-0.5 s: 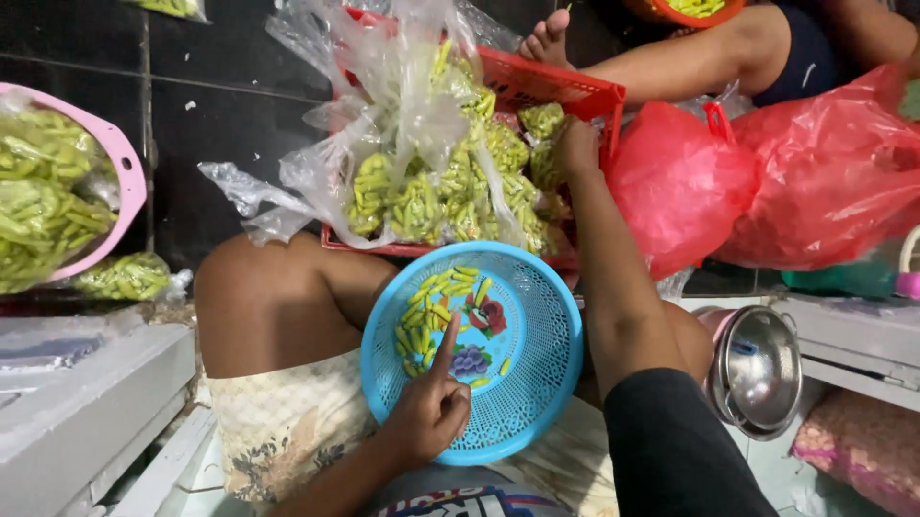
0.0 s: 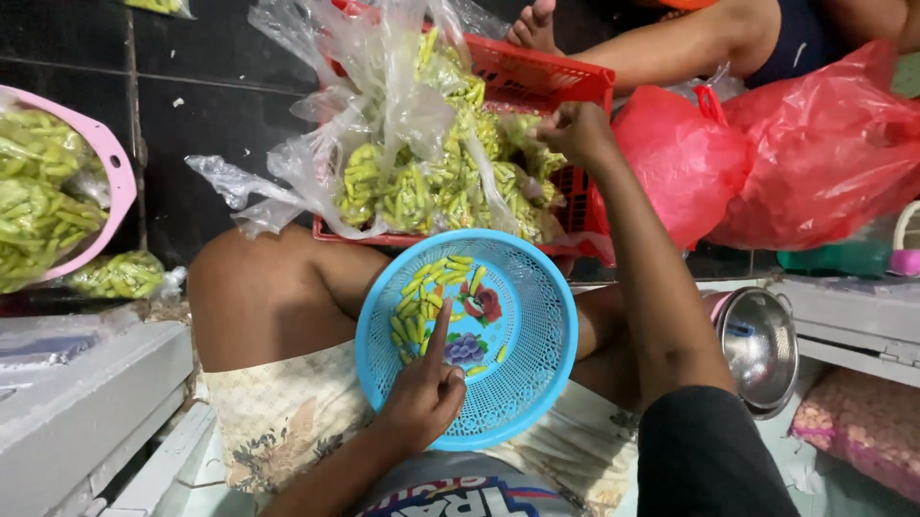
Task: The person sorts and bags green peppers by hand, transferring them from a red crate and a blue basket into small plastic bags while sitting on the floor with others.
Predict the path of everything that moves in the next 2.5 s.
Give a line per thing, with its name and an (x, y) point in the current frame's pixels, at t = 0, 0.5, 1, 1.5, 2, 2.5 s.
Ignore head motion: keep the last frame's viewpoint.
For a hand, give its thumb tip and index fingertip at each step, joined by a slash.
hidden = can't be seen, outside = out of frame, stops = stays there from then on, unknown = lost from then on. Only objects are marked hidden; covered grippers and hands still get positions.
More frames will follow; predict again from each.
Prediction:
small knotted bag of green peppers: (543, 158) (548, 252) hidden hidden hidden hidden
small knotted bag of green peppers: (522, 129) (522, 129) (522, 129) (533, 151) (542, 167) (599, 173)
left hand: (457, 381)/(446, 302) (470, 395)/(460, 315) (474, 415)/(491, 361) (467, 388)/(482, 340) (466, 392)/(485, 353) (471, 408)/(486, 350)
right hand: (540, 135)/(554, 137) (663, 264)/(678, 239) (526, 101)/(519, 59) (519, 136)/(521, 127) (546, 172)/(545, 157) (640, 193)/(647, 176)

